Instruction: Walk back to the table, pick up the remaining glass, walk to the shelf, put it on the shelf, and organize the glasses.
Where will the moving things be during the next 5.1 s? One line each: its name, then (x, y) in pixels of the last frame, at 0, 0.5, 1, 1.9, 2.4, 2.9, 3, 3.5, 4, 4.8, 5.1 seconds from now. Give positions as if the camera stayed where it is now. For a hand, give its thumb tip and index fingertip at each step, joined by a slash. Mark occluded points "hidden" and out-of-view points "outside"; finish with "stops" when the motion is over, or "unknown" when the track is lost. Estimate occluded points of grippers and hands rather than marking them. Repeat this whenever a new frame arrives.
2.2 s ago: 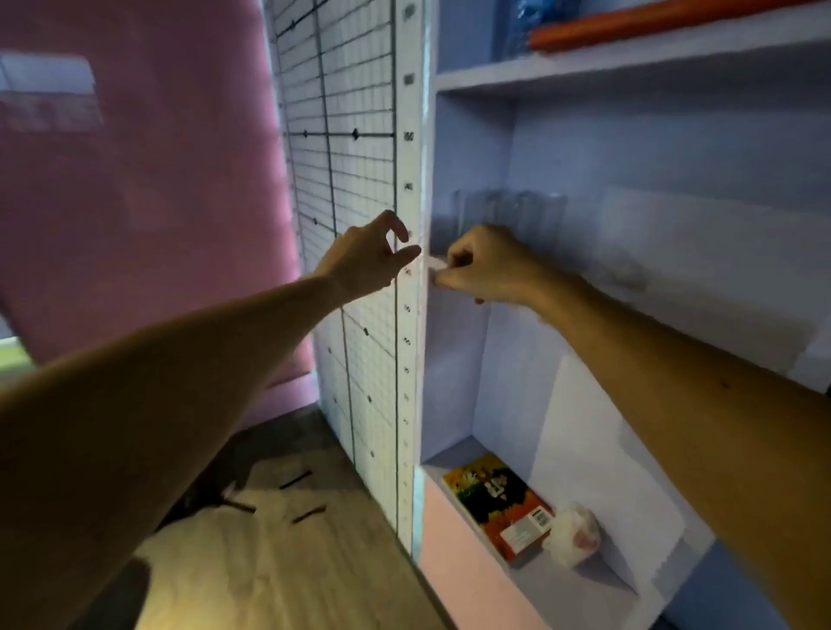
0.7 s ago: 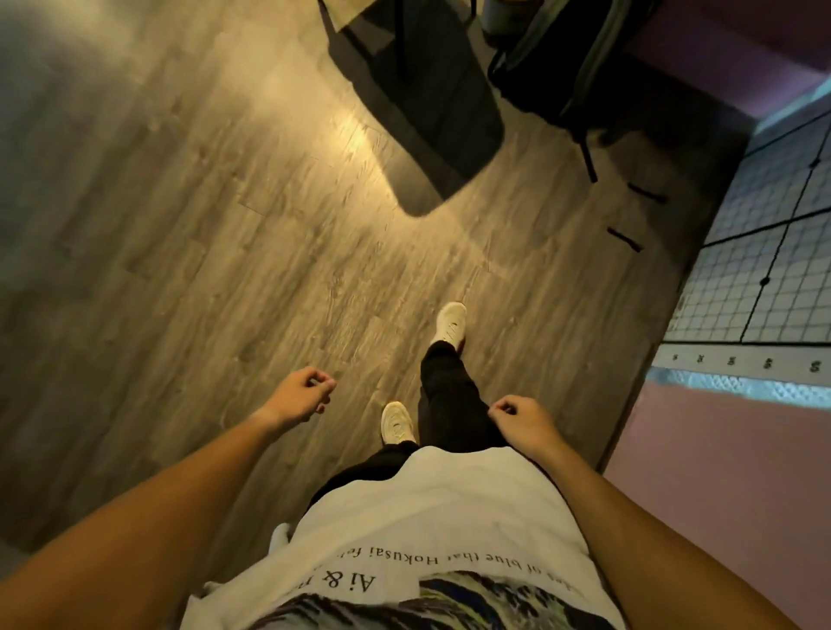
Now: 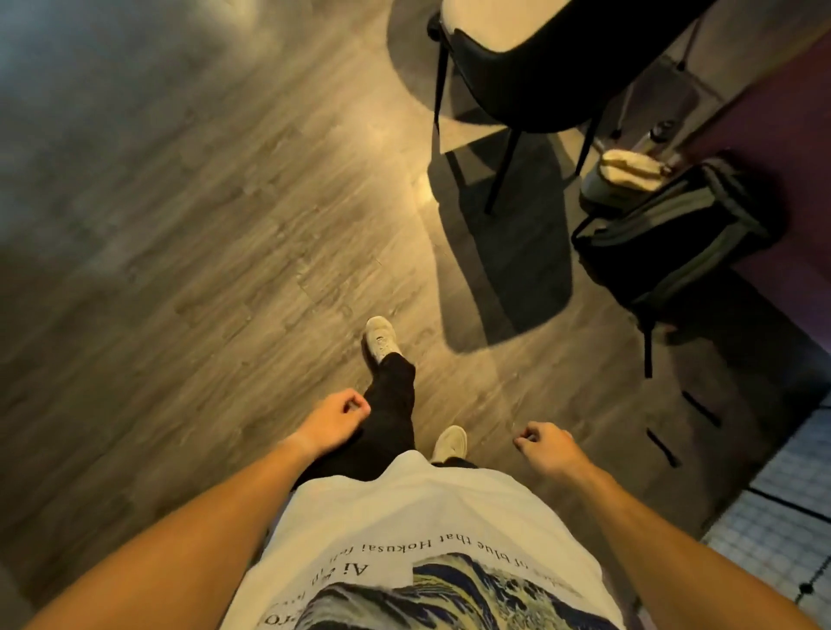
left hand: (365, 412)/(368, 417) (310, 176)/(310, 183) outside outside outside outside outside outside outside outside outside
right hand: (519, 440)/(520, 451) (461, 202)/(456, 209) (460, 7)/(456, 17) outside outside outside outside outside outside outside outside

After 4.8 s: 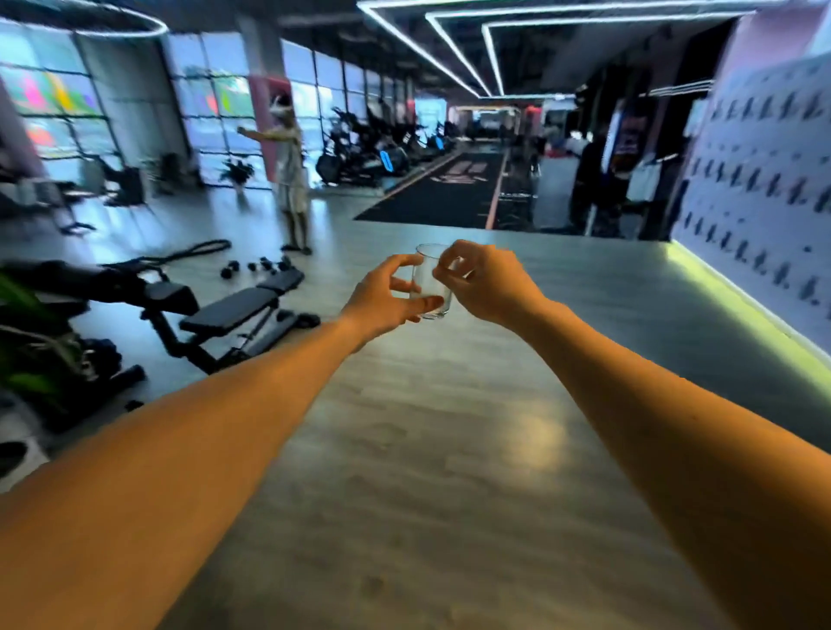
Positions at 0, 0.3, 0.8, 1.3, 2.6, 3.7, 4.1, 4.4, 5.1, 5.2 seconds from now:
clear drinking glass: (432, 281) (341, 224) (106, 224) outside outside hidden hidden hidden hidden hidden
left hand: (442, 300)/(425, 262) (347, 241)/(326, 211) (125, 240)/(92, 218) outside outside unknown
right hand: (433, 272)/(437, 271) (332, 210)/(337, 211) (109, 208)/(104, 212) outside outside unknown

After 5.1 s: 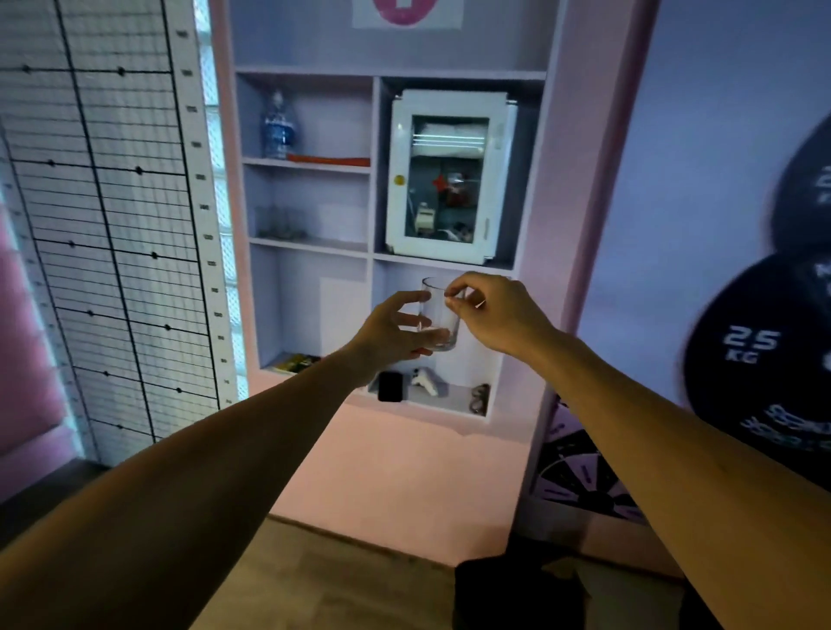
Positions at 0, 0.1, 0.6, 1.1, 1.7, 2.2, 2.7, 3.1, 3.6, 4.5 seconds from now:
clear drinking glass: (439, 313) (404, 297) (310, 261) (294, 230) (307, 225) (311, 223) stops
clear drinking glass: hidden hidden (286, 222) (286, 222) (286, 222) (286, 222) (286, 222) (285, 224) (321, 229) (332, 225)
left hand: (441, 334)/(425, 299) (409, 316)/(396, 287) (315, 270)/(303, 251) (299, 238)/(285, 226) (310, 232)/(298, 222) (315, 230)/(307, 223) (309, 228)/(305, 232) (286, 225)/(276, 219) (317, 227)/(306, 225) (325, 229)/(323, 227)
right hand: (441, 297)/(439, 297) (408, 283)/(406, 281) (312, 250)/(313, 246) (299, 222)/(299, 218) (308, 217)/(309, 216) (312, 217)/(313, 213) (311, 209)/(314, 204) (286, 215)/(287, 214) (314, 214)/(318, 218) (327, 217)/(334, 212)

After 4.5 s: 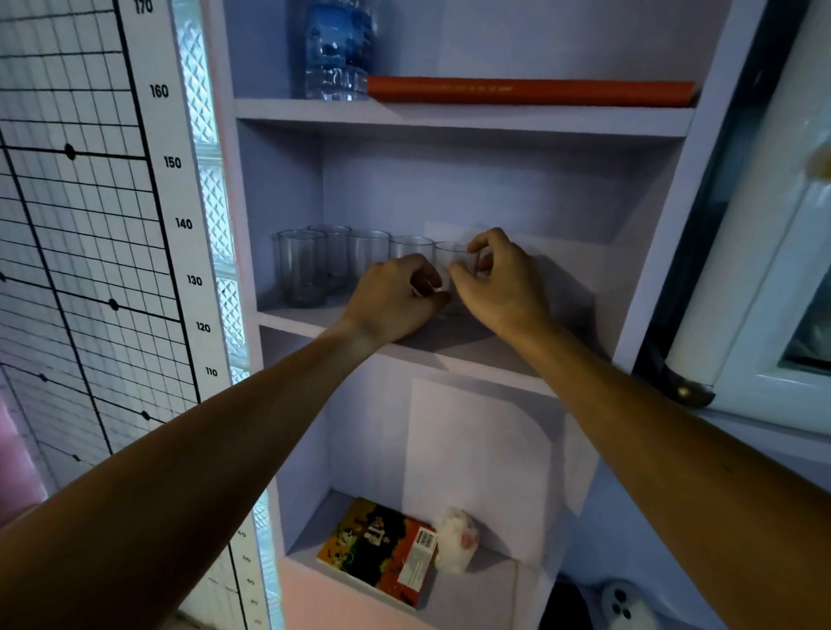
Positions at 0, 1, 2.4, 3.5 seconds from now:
clear drinking glass: (301, 268) (308, 260) (501, 284) (485, 282)
left hand: (446, 293)/(436, 285) (305, 295)/(301, 283) (486, 314)/(487, 286) (398, 306)/(388, 233)
right hand: (453, 261)/(469, 246) (307, 246)/(313, 243) (509, 272)/(518, 255) (424, 303)/(452, 239)

